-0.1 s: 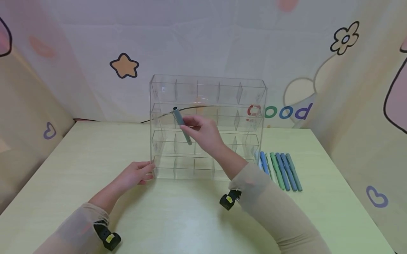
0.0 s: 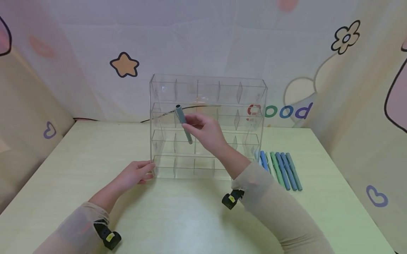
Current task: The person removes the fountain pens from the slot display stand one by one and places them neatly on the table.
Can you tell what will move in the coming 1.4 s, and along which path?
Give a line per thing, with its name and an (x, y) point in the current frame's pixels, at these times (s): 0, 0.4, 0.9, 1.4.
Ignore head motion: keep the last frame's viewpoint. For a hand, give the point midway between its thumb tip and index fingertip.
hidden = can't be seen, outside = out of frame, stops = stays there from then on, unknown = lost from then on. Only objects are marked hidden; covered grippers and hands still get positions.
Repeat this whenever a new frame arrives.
gray-green fountain pen: (184, 125) (199, 118) (231, 126) (249, 134)
right hand: (186, 123) (201, 117) (231, 122) (248, 128)

